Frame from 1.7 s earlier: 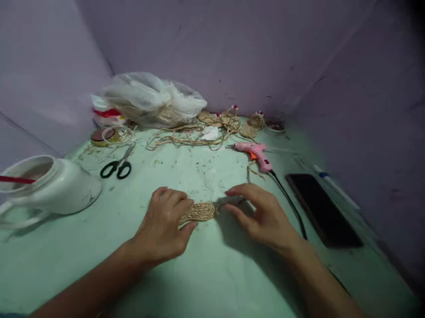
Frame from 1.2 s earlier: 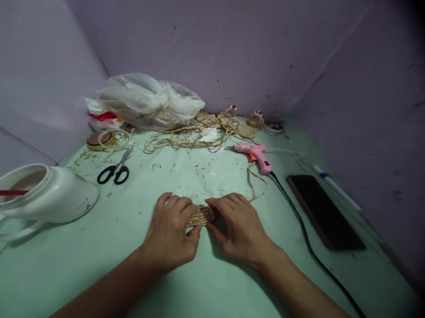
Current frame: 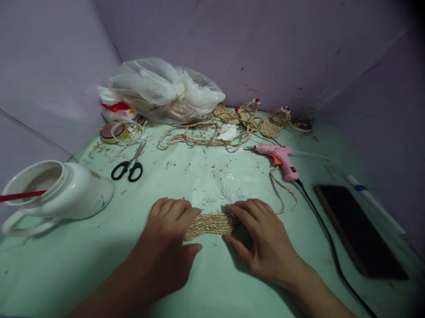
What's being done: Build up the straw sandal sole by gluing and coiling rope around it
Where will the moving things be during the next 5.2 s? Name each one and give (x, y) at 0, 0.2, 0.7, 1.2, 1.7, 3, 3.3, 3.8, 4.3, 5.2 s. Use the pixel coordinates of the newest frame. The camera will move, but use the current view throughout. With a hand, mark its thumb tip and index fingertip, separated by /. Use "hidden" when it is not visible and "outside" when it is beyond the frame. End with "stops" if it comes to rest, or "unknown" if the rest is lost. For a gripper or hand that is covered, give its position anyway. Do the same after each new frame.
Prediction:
left hand: (193, 240)/(202, 216) (182, 231)/(193, 209) (180, 212)/(173, 213) (157, 201)/(148, 195) (153, 189)/(148, 184) (198, 230)/(204, 230) (196, 231)/(203, 228) (198, 232)/(204, 232) (197, 232)/(200, 236) (203, 229)/(207, 221)
right hand: (227, 234)/(224, 210) (236, 245)/(235, 209) (261, 230)/(260, 213) (297, 199)/(295, 191) (287, 200)/(285, 196) (211, 234)/(207, 239) (213, 234)/(214, 237) (213, 234)/(216, 240) (212, 235)/(212, 242) (326, 185)/(331, 176)

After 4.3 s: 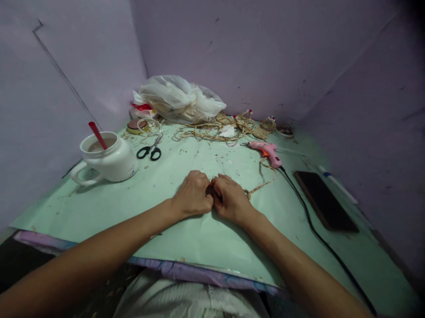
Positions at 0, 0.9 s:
left hand: (205, 195)/(207, 197) (209, 193)/(213, 189)
right hand: (216, 198)/(217, 198) (294, 155)/(298, 151)

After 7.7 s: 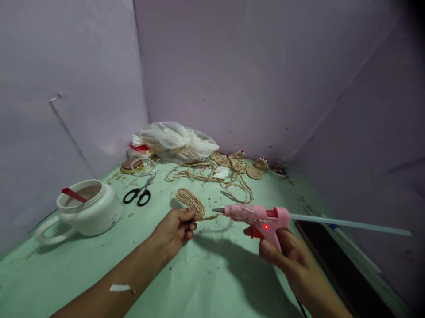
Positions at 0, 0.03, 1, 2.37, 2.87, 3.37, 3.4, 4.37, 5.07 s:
pink hot glue gun: (261, 220) (261, 220) (283, 187) (185, 130) (265, 229) (254, 237) (254, 237) (256, 237) (258, 233)
right hand: (259, 240)/(250, 230) (260, 239)/(250, 230) (257, 202)/(259, 201) (182, 152)/(183, 146) (267, 241)/(251, 246) (256, 253)/(246, 248) (256, 254)/(247, 249) (256, 253)/(253, 258) (258, 249)/(256, 255)

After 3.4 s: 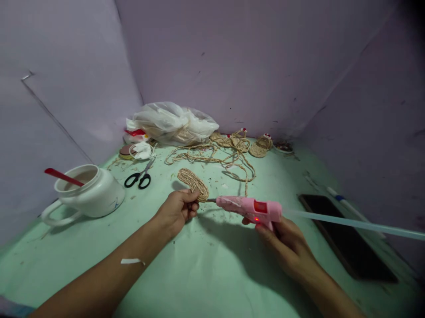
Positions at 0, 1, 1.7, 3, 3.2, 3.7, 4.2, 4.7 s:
coiled straw sandal sole: (193, 184) (195, 184) (196, 183) (204, 187) (204, 187) (204, 187) (208, 191) (207, 191)
pink hot glue gun: (254, 210) (256, 210) (258, 207) (262, 202) (264, 202) stops
left hand: (200, 194)/(196, 197) (202, 195)/(197, 198) (205, 196)/(200, 200) (212, 202)/(205, 207) (212, 201)/(204, 206) (213, 202)/(205, 207) (216, 207)/(208, 212) (216, 208)/(209, 211)
right hand: (256, 225)/(246, 222) (256, 225)/(253, 230) (258, 221)/(256, 227) (264, 216)/(256, 226) (266, 215)/(259, 227) (267, 217)/(263, 230) (269, 215)/(266, 229) (268, 216)/(269, 232)

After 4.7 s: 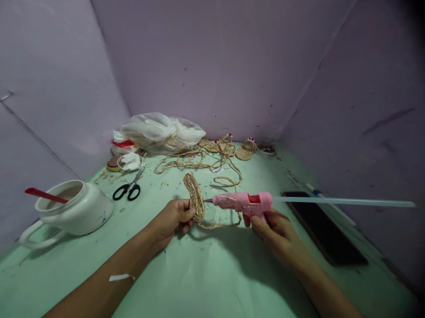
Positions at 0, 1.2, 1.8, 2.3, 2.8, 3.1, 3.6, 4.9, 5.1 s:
coiled straw sandal sole: (195, 197) (201, 203) (200, 201) (186, 192) (186, 192) (190, 197) (190, 200) (196, 207) (197, 208)
pink hot glue gun: (248, 204) (251, 200) (264, 190) (261, 165) (258, 171) stops
left hand: (204, 213)/(198, 217) (208, 219)/(200, 225) (205, 218)/(197, 224) (194, 209)/(183, 211) (192, 205)/(185, 210) (193, 210)/(187, 215) (194, 213)/(188, 220) (197, 223)/(191, 228) (200, 225)/(192, 230)
right hand: (250, 215)/(253, 231) (252, 212)/(256, 229) (262, 199)/(261, 212) (257, 164)/(258, 165) (221, 201)/(219, 202) (207, 229)/(207, 219) (208, 225)/(210, 226) (215, 218)/(213, 219) (215, 217)/(212, 219)

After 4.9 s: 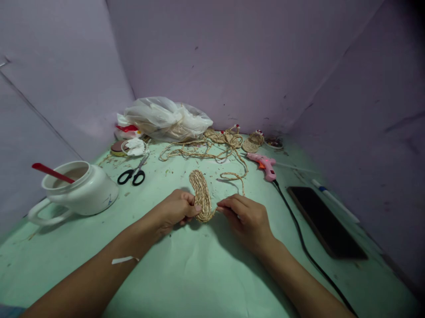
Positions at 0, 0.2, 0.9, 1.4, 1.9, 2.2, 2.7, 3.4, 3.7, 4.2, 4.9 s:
coiled straw sandal sole: (202, 195) (203, 196) (206, 199) (206, 202) (207, 206) (208, 208) (208, 214) (207, 215) (201, 230) (204, 219) (199, 218)
left hand: (203, 210)/(196, 214) (206, 212)/(198, 217) (208, 216)/(198, 220) (209, 219)/(197, 223) (207, 224)/(195, 225) (206, 225)/(193, 226) (203, 230)/(194, 230) (201, 234)/(193, 233) (193, 239)/(183, 233) (190, 227)/(195, 220) (196, 226)/(197, 219)
right hand: (221, 206)/(218, 207) (221, 206)/(218, 208) (225, 208)/(223, 212) (221, 206)/(219, 208) (222, 206)/(222, 207) (221, 206)/(221, 207) (225, 207)/(221, 208) (222, 208)/(218, 203) (216, 227)/(204, 206) (217, 227)/(213, 211) (208, 226)/(205, 226)

